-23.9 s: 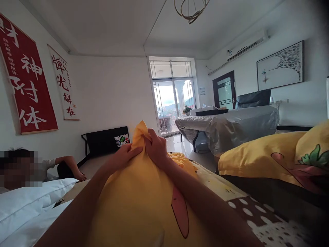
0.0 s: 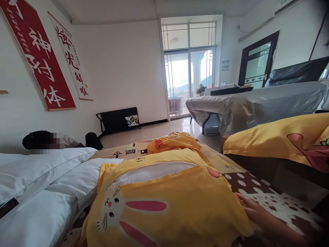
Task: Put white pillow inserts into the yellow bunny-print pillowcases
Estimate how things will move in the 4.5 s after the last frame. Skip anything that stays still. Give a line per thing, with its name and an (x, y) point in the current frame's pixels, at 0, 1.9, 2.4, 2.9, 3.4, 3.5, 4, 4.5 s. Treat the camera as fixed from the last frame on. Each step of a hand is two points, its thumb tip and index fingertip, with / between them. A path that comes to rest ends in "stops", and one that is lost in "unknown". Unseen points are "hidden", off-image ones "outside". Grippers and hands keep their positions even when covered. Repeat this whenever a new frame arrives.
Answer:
yellow bunny-print pillowcase: (164, 202) (164, 205) (160, 190) (161, 202) (155, 189) (157, 188) stops
white pillow insert: (154, 172) (155, 192) (160, 188) (159, 186) (154, 173) (155, 181) (156, 182) (162, 173)

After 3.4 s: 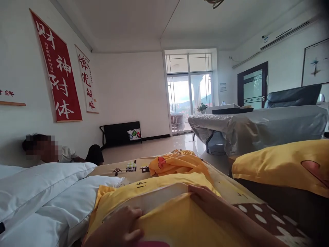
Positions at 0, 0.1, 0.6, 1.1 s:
white pillow insert: (157, 198) (157, 209) (158, 210) (165, 198)
left hand: (141, 234)/(143, 231) (143, 220)/(143, 227) (123, 222)/(122, 226) (126, 205)/(127, 208)
right hand: (190, 197)/(188, 202) (189, 203)/(189, 210) (200, 205)/(195, 203) (192, 200)/(195, 209)

